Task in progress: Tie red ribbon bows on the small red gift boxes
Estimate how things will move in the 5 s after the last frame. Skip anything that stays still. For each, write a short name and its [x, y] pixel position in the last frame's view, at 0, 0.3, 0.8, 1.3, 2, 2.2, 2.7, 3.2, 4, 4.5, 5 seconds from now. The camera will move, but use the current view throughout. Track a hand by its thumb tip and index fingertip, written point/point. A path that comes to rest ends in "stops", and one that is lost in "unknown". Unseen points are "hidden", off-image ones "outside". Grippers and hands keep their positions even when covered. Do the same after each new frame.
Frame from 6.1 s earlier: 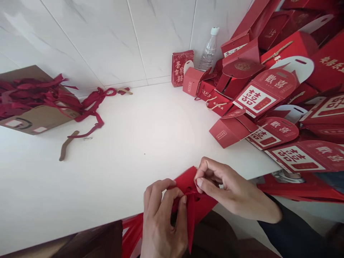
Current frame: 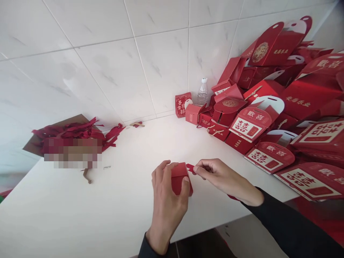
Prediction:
red satin ribbon: [193, 170] [194, 170] [223, 191] [221, 192] [220, 193] [221, 193] [221, 193] [207, 188] [211, 187] [209, 179] [193, 168]
left hand: [183, 177]/[179, 166] [177, 176]/[179, 169] [179, 173]/[183, 170] [179, 173]/[184, 172] [178, 173]/[184, 172] [178, 172]/[184, 173] [178, 172]/[183, 173] [172, 170]/[175, 172] [170, 171]/[175, 169] [177, 164]/[180, 163] [185, 174]/[183, 169]
right hand: [193, 166]/[201, 178] [192, 168]/[198, 178] [194, 166]/[200, 175] [193, 165]/[198, 174] [193, 168]/[199, 176] [193, 169]/[199, 177] [193, 168]/[199, 177] [184, 160]/[179, 158] [196, 159]/[196, 162] [197, 154]/[196, 158] [195, 168]/[205, 181]

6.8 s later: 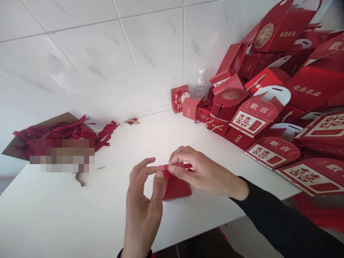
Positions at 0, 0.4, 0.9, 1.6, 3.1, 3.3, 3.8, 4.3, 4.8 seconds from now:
small red gift box with rounded flaps: [176, 183] [173, 184] [173, 185] [176, 179] [185, 182] [186, 183] [188, 186] [188, 188] [188, 189]
red satin ribbon: [170, 170] [163, 182] [159, 180] [148, 177] [182, 175] [182, 174] [180, 159] [168, 169] [181, 174]
left hand: [162, 173]/[162, 172] [159, 183]/[154, 176] [156, 182]/[155, 176] [113, 188]/[112, 192] [159, 178]/[164, 178] [164, 178]/[169, 176] [185, 174]/[186, 183] [182, 171]/[183, 187] [179, 174]/[183, 169]
right hand: [170, 168]/[169, 170] [172, 174]/[176, 182] [164, 174]/[165, 181] [185, 180]/[180, 159] [205, 162]/[209, 170] [206, 161]/[202, 168] [179, 169]/[184, 173] [176, 174]/[170, 166] [187, 164]/[185, 172]

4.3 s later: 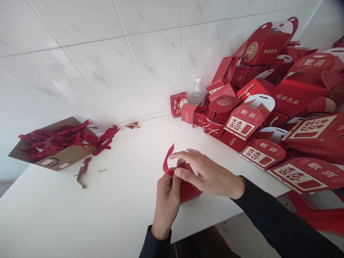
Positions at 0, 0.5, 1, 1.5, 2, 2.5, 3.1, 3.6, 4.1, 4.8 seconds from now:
red satin ribbon: [169, 168] [180, 172] [180, 171] [181, 173] [181, 180] [181, 179] [187, 183] [184, 174] [183, 170] [184, 174]
left hand: [181, 170]/[182, 185] [179, 173]/[182, 169] [175, 172]/[176, 171] [175, 178]/[176, 175] [161, 186]/[162, 176] [166, 180]/[173, 179] [171, 179]/[180, 185] [182, 169]/[184, 175] [181, 174]/[183, 177] [185, 175]/[186, 176]
right hand: [176, 172]/[171, 165] [185, 163]/[184, 171] [182, 164]/[183, 169] [187, 157]/[187, 161] [200, 157]/[207, 170] [189, 159]/[190, 165] [195, 162]/[196, 169] [187, 168]/[178, 164] [188, 169]/[184, 167] [189, 168]/[184, 172]

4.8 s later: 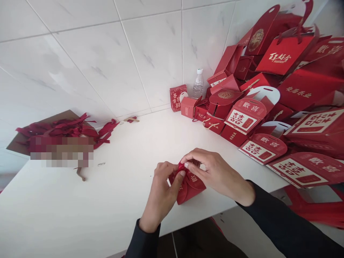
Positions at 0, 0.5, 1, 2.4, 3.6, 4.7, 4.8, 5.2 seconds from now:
left hand: [182, 169]/[184, 170] [180, 167]/[186, 171] [180, 168]/[186, 176] [184, 167]/[192, 166] [186, 167]/[192, 168] [178, 177]/[184, 163] [177, 175]/[183, 163] [179, 176]/[187, 173]
right hand: [187, 163]/[182, 166] [192, 169]/[188, 174] [188, 164]/[185, 170] [189, 172]/[187, 176] [193, 173]/[190, 177] [191, 170]/[181, 170] [189, 170]/[181, 169] [184, 165]/[182, 174]

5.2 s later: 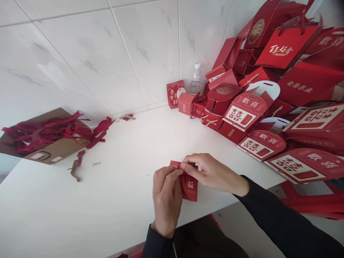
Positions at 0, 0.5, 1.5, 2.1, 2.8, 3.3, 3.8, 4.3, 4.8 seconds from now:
red satin ribbon: [182, 169] [179, 170] [180, 172] [180, 176] [183, 178] [183, 176] stops
left hand: [176, 176]/[184, 172] [175, 176]/[183, 175] [171, 184]/[173, 177] [171, 188]/[174, 187] [169, 194]/[173, 192] [171, 191]/[172, 185] [170, 194]/[175, 193] [169, 197]/[173, 194] [176, 185]/[176, 179]
right hand: [181, 165]/[179, 173] [183, 164]/[180, 167] [192, 163]/[193, 169] [191, 160]/[191, 165] [186, 160]/[188, 162] [187, 158]/[188, 159] [188, 158]/[190, 160] [188, 156]/[191, 158] [192, 163]/[190, 155]

